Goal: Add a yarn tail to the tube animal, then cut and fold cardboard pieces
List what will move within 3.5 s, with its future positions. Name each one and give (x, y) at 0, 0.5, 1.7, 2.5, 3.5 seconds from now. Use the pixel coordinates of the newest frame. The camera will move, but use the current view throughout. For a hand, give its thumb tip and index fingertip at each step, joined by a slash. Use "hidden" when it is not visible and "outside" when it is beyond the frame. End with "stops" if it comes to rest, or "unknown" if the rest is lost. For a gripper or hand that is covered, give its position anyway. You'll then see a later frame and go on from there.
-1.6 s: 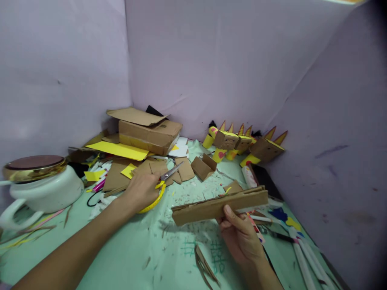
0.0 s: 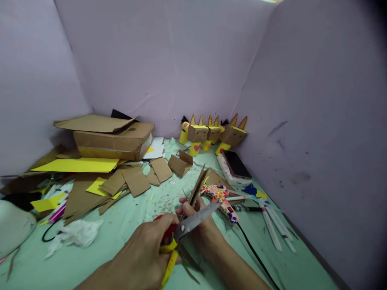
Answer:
red and yellow handled scissors: (174, 239) (150, 198) (133, 194) stops
folded cardboard sheet with white label: (193, 197) (184, 203) (182, 213) (181, 195) (186, 211)
left hand: (176, 257)/(177, 239) (160, 214)/(156, 198) (168, 208)/(171, 203) (173, 227)/(178, 205) (182, 228)/(177, 228)
right hand: (183, 203)/(184, 199) (193, 193)/(185, 191) (185, 213)/(183, 201) (204, 201)/(193, 187) (212, 184)/(207, 184)

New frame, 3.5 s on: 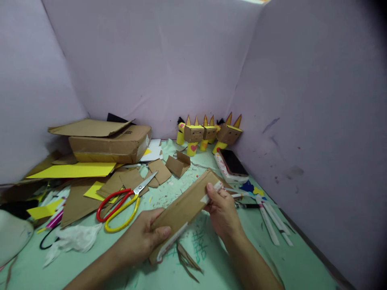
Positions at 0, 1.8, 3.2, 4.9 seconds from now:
folded cardboard sheet with white label: (183, 211) (174, 238) (183, 212) (186, 175)
right hand: (208, 183)/(203, 183) (180, 224)/(180, 208) (199, 246)/(184, 240) (201, 189)/(194, 177)

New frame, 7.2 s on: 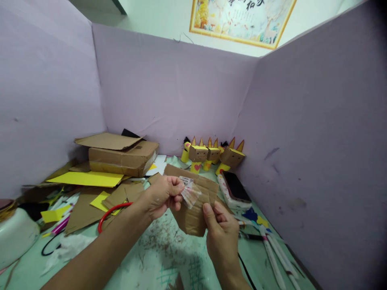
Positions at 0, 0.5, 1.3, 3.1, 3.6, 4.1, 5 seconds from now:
folded cardboard sheet with white label: (192, 201) (194, 195) (184, 205) (182, 209) (179, 212) (174, 213) (192, 194)
clear tape strip with red print: hidden (161, 171) (165, 189) (162, 182) (158, 185) (153, 185) (180, 166)
left hand: (195, 188)/(180, 191) (195, 188)/(185, 194) (196, 211)/(188, 223) unknown
right hand: (204, 203)/(201, 213) (208, 203)/(205, 206) (200, 209)/(194, 205) (207, 204)/(204, 202) (204, 206)/(200, 206) (204, 206)/(199, 206) (224, 201)/(220, 196)

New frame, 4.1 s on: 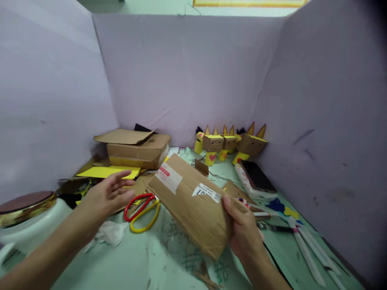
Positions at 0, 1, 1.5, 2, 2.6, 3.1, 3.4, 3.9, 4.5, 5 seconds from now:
folded cardboard sheet with white label: (192, 203) (210, 184) (198, 194) (163, 181) (176, 187) (198, 179) (199, 181) (198, 179) (186, 203) (190, 225)
clear tape strip with red print: (169, 176) (195, 156) (177, 167) (151, 171) hidden hidden hidden hidden (174, 166) (193, 195)
left hand: (143, 188)/(136, 174) outside (151, 187)/(154, 193) (151, 188)/(147, 200) (169, 206)/(182, 186) (189, 200)/(207, 179) (193, 202)/(212, 181) (193, 200)/(209, 178) (171, 166)/(168, 163) (193, 191)/(191, 187)
right hand: (224, 196)/(218, 196) (246, 191)/(241, 185) (230, 195)/(225, 192) (210, 202)/(218, 188) (181, 200)/(179, 189) (205, 197)/(196, 186) (207, 194)/(194, 190) (206, 191)/(194, 188) (204, 178)/(211, 163) (204, 205)/(195, 193)

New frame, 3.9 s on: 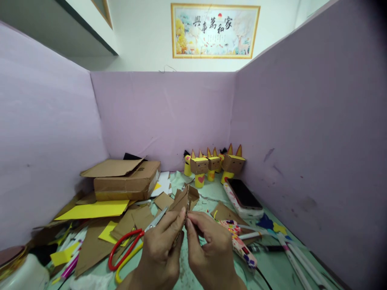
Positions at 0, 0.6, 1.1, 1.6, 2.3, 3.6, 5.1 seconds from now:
folded cardboard sheet with white label: (182, 209) (174, 237) (179, 262) (177, 231) (190, 214) (184, 220) (172, 239)
clear tape strip with red print: hidden (161, 199) (181, 227) (187, 217) (189, 212) (192, 213) (186, 217)
left hand: (180, 233)/(191, 208) (158, 200)/(156, 196) (180, 223)/(179, 218) (165, 216)/(169, 202) (194, 229)/(201, 235) (178, 208)/(178, 217) (182, 212)/(173, 229)
right hand: (190, 221)/(179, 220) (190, 207)/(196, 190) (190, 237)/(184, 224) (195, 225)/(192, 225) (202, 236)/(195, 218) (203, 231)/(199, 218) (195, 228)/(192, 220)

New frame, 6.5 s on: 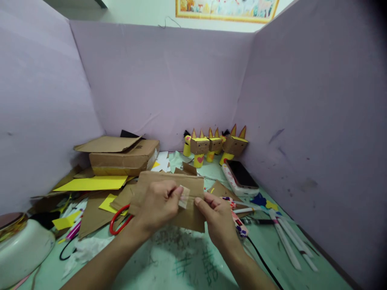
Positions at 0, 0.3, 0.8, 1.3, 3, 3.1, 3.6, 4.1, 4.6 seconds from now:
folded cardboard sheet with white label: (171, 200) (182, 186) (179, 187) (157, 205) (159, 209) (159, 208) (159, 201) (183, 234) (187, 260)
clear tape strip with red print: (183, 197) (160, 173) (144, 176) hidden hidden hidden hidden hidden hidden
left hand: (181, 188)/(174, 204) (152, 166)/(149, 176) (145, 178)/(144, 177) (172, 220)/(163, 231) unknown
right hand: (194, 199)/(192, 206) (205, 193)/(206, 199) (207, 192)/(205, 192) (184, 205)/(188, 194) (190, 209)/(187, 199) (189, 212)/(187, 200) (196, 201)/(193, 194) (192, 221)/(189, 213) (193, 234)/(184, 216)

